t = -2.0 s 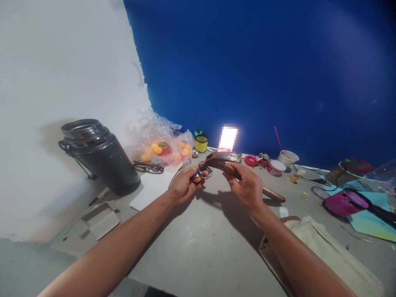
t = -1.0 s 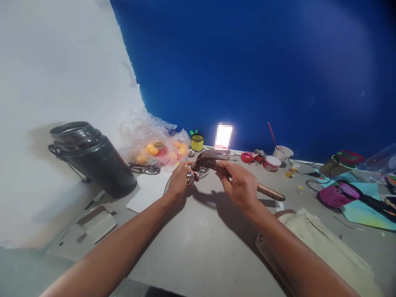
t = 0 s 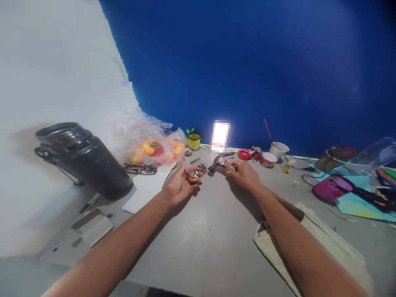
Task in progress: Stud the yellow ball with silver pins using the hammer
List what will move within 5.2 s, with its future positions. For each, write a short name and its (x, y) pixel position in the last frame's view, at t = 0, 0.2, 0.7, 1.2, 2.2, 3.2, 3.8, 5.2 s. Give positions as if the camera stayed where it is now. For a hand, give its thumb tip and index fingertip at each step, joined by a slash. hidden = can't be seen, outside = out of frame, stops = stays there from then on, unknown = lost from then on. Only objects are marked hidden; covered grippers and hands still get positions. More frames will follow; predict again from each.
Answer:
claw hammer with wooden handle: (249, 180) (249, 182) (253, 186) stops
yellow ball studded with silver pins: (194, 177) (196, 177) (199, 179) (200, 177) (196, 175) (199, 178) (201, 182) (202, 183)
left hand: (185, 163)/(199, 168) (185, 162)/(200, 168) (194, 167)/(206, 173) (194, 169)/(202, 171) (197, 171)/(199, 170) (208, 180)/(203, 171) (206, 187)/(209, 177) (209, 190)/(211, 179)
right hand: (229, 172)/(228, 168) (230, 173)/(230, 172) (200, 187)/(198, 187) (201, 188)/(201, 190) (200, 188)/(199, 189) (206, 181)/(209, 186) (205, 179)/(208, 184) (207, 180)/(208, 181)

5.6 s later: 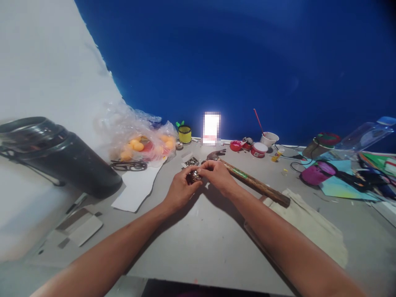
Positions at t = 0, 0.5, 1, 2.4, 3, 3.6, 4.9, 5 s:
yellow ball studded with silver pins: (193, 177) (193, 177) (196, 175) (208, 204) (191, 181) (192, 173) (190, 177) (191, 176)
left hand: (201, 184)/(203, 171) (202, 183)/(199, 172) (198, 173)/(199, 169) (216, 207)/(217, 212) (199, 172)/(197, 178) (199, 178)/(197, 168) (198, 183)/(199, 173) (198, 182)/(198, 171)
right hand: (199, 172)/(199, 173) (199, 170)/(199, 173) (201, 170)/(202, 173) (213, 187)/(217, 187) (196, 175)/(199, 175) (200, 169)/(202, 169) (194, 177)/(198, 177) (194, 175)/(199, 177)

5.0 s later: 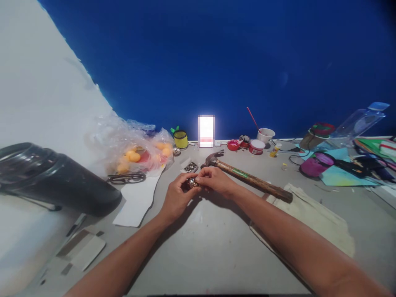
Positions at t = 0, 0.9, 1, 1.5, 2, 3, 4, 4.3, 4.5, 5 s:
left hand: (199, 189)/(198, 176) (197, 189)/(199, 177) (198, 187)/(200, 176) (195, 182)/(197, 174) (197, 181)/(200, 176) (195, 181)/(195, 174) (194, 179)/(197, 174) (193, 176)/(195, 172) (190, 172)/(195, 172) (196, 180)/(199, 176)
right hand: (194, 182)/(200, 182) (196, 185)/(199, 184) (194, 184)/(200, 184) (194, 185)/(198, 183) (193, 187)/(197, 184) (195, 190)/(192, 182) (195, 186)/(191, 178) (194, 186)/(191, 173) (193, 186)/(188, 171) (190, 189)/(183, 174)

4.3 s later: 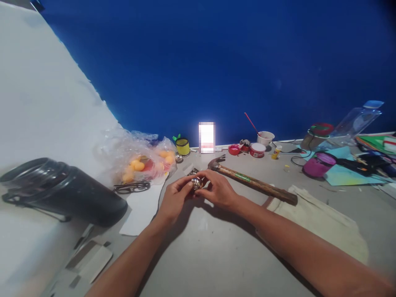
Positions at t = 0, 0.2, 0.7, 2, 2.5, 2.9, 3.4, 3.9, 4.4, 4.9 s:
yellow ball studded with silver pins: (197, 184) (196, 184) (195, 188) (195, 188) (196, 186) (196, 185) (195, 186) (195, 189) (188, 186) (181, 183)
right hand: (197, 192)/(194, 179) (196, 192)/(191, 177) (194, 195)/(187, 180) (193, 196)/(184, 183) (194, 193)/(186, 180) (193, 195)/(191, 172) (194, 195)/(192, 174) (193, 199)/(191, 178) (204, 172)/(202, 170) (194, 172)/(190, 171)

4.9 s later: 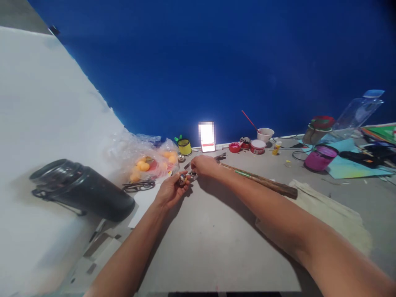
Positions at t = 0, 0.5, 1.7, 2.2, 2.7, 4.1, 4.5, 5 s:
yellow ball studded with silver pins: (183, 180) (180, 179) (181, 183) (185, 184) (189, 186) (185, 190) (188, 189) (189, 192)
small silver pin: hidden hidden hidden hidden (203, 179) (199, 183) (199, 185) (195, 189)
left hand: (181, 174)/(186, 171) (176, 172)/(184, 171) (179, 172)/(185, 176) (182, 171)/(190, 179) (186, 173)/(193, 181) (185, 175)/(190, 185) (184, 173)/(193, 185) (188, 174)/(193, 188)
right hand: (196, 169)/(192, 169) (193, 173)/(189, 173) (199, 169)/(199, 177) (206, 187)/(202, 179) (204, 180)/(203, 180) (199, 187)/(201, 186) (198, 187)/(200, 187) (194, 191)/(198, 191)

